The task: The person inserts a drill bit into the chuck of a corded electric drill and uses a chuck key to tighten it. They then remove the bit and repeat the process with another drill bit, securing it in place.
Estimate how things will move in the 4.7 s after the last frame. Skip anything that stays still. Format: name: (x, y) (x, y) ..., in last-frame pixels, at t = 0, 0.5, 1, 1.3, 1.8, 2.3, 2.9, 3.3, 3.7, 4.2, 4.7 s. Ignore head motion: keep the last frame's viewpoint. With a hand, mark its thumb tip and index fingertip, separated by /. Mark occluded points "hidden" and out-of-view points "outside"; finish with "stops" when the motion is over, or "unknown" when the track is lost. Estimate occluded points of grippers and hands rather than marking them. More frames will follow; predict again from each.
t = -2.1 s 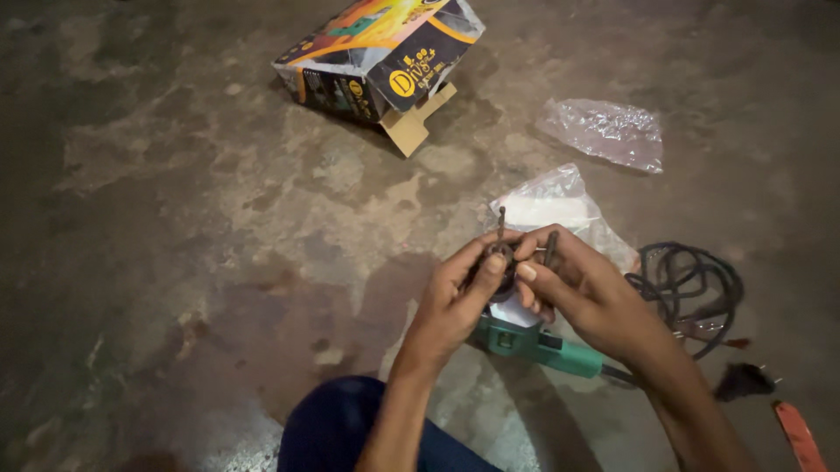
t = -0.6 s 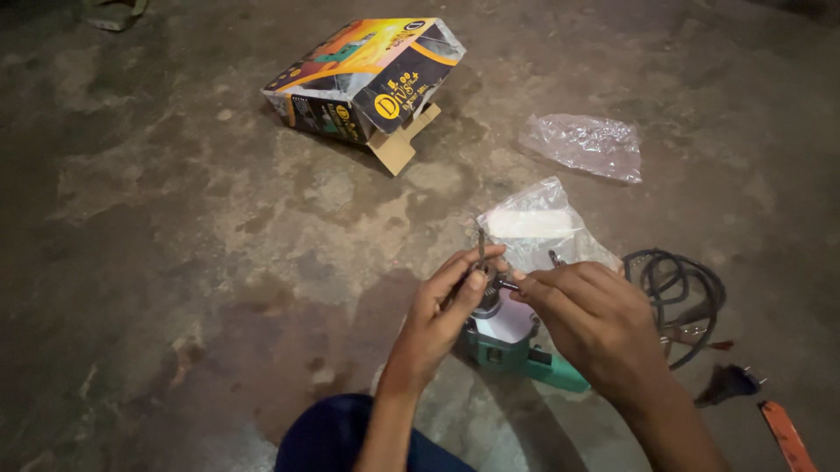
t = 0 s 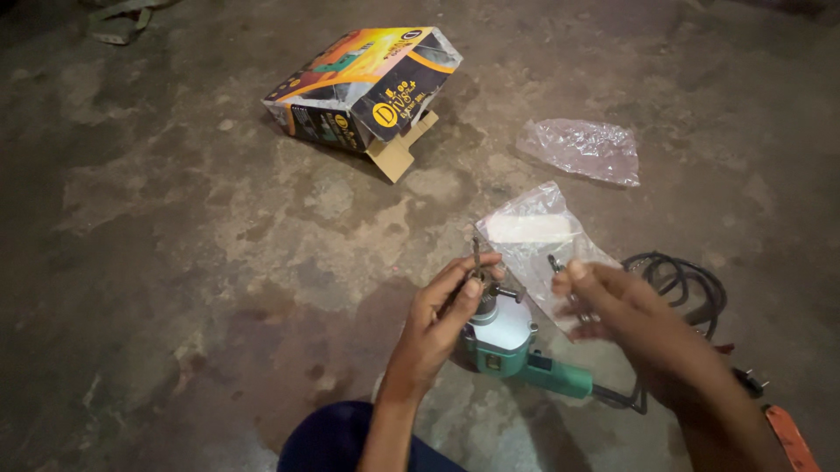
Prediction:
right hand: (568, 277)/(547, 296) (517, 283)/(522, 315) (528, 302)/(507, 274) (548, 265)/(524, 310) (526, 302)/(504, 273) (517, 300)/(511, 285) (515, 305)/(509, 299) (567, 264)/(536, 304) (511, 303)/(505, 285) (540, 273)/(515, 321) (523, 282)/(510, 290)

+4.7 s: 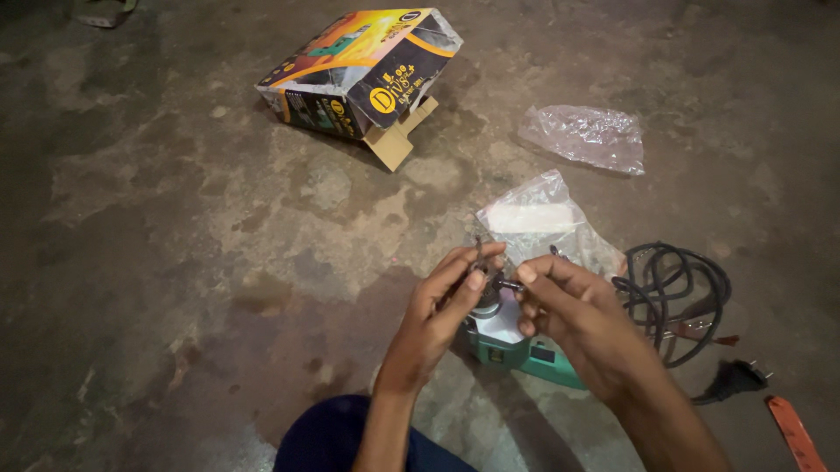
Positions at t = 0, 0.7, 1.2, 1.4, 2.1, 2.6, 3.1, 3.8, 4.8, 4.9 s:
right hand: (527, 275)/(513, 283) (592, 244)/(556, 299) (524, 310)/(505, 282) (566, 270)/(541, 295) (544, 285)/(523, 275) (522, 279)/(511, 290) (574, 256)/(543, 253) (538, 279)/(527, 267) (531, 282)/(527, 321) (530, 291)/(524, 309)

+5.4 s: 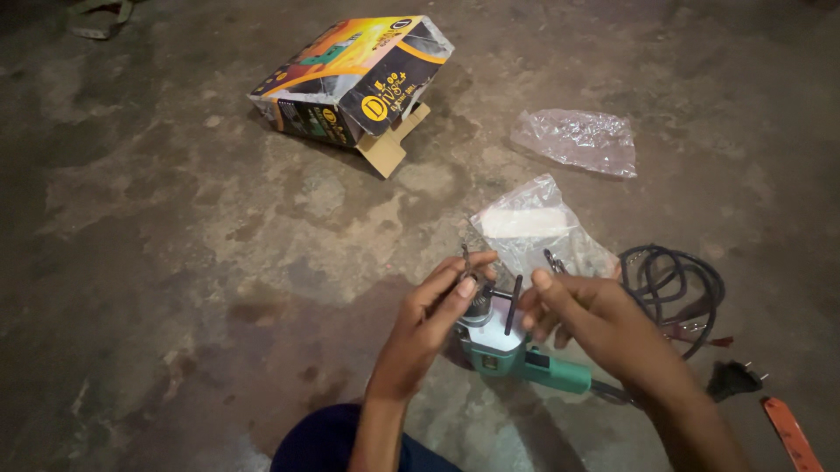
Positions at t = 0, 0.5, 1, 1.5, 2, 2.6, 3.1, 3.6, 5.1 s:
thin metal drill bit: (466, 258) (465, 257) (470, 255) (469, 254) (467, 263) (557, 282) hidden hidden hidden
left hand: (470, 285)/(491, 260) (471, 283)/(493, 262) (473, 281)/(494, 260) (479, 287)/(493, 250) (485, 295)/(490, 260) (485, 292)/(492, 256) (487, 292)/(496, 258) (487, 294)/(497, 254) (471, 286)/(493, 263)
right hand: (535, 285)/(520, 319) (529, 302)/(519, 286) (516, 302)/(505, 282) (549, 283)/(531, 258) (474, 266)/(470, 246) (555, 280)/(559, 275) (537, 259)/(524, 286) (517, 305)/(508, 275) (515, 291)/(525, 294)

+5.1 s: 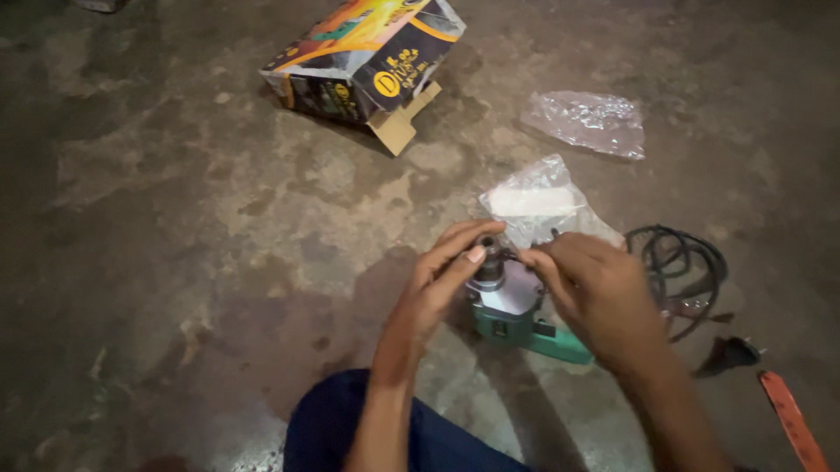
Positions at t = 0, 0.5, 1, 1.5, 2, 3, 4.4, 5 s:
T-shaped chuck key: (514, 256) (525, 250) (526, 240) (535, 241) (542, 246) (540, 252) (536, 243) (543, 247)
left hand: (480, 251)/(502, 230) (477, 249)/(498, 226) (495, 240)/(509, 214) (491, 225)/(523, 215) (496, 234)/(519, 221) (499, 248)/(518, 234) stops
right hand: (523, 258)/(532, 262) (543, 268)/(536, 216) (540, 251)/(523, 215) (535, 243)/(539, 257) (567, 250)/(560, 222) (556, 247)/(548, 215) (540, 242)/(540, 275) (559, 257)/(557, 218)

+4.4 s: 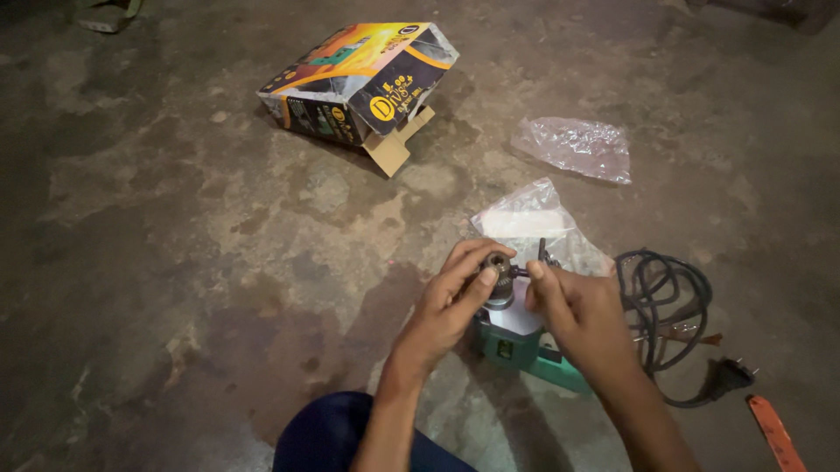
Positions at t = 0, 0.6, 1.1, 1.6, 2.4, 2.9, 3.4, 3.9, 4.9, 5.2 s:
right hand: (534, 271)/(535, 302) (553, 285)/(550, 248) (539, 279)/(538, 316) (542, 296)/(534, 258) (549, 286)/(542, 254) (541, 273)/(528, 273) (550, 297)/(542, 274) (550, 278)/(560, 243) (546, 268)/(540, 313) (564, 278)/(557, 262)

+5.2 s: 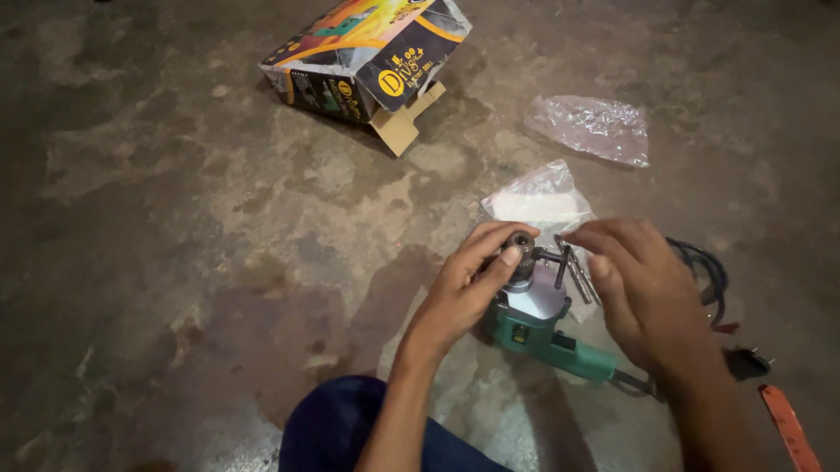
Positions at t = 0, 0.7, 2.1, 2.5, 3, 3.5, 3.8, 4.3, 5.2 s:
green corded electric drill: (529, 320) (535, 318) (540, 275) (538, 280) (537, 279) (544, 279) (549, 269) (544, 268) (543, 265)
T-shaped chuck key: (558, 258) (557, 256) (562, 215) (563, 216) (554, 218) (561, 225) (569, 215) (564, 211) (573, 203)
left hand: (516, 252)/(534, 238) (519, 249)/(536, 237) (528, 221)/(539, 191) (514, 210)/(539, 196) (508, 208)/(532, 193) (516, 209)/(528, 192) (518, 210)/(527, 193) (515, 208)/(526, 192) (529, 220)/(524, 179)
right hand: (589, 261)/(580, 244) (558, 253)/(554, 264) (528, 299)/(548, 233) (591, 230)/(578, 194) (561, 233)/(564, 215) (565, 230)/(568, 195) (581, 223)/(586, 194) (566, 224)/(572, 218) (576, 223)/(586, 174)

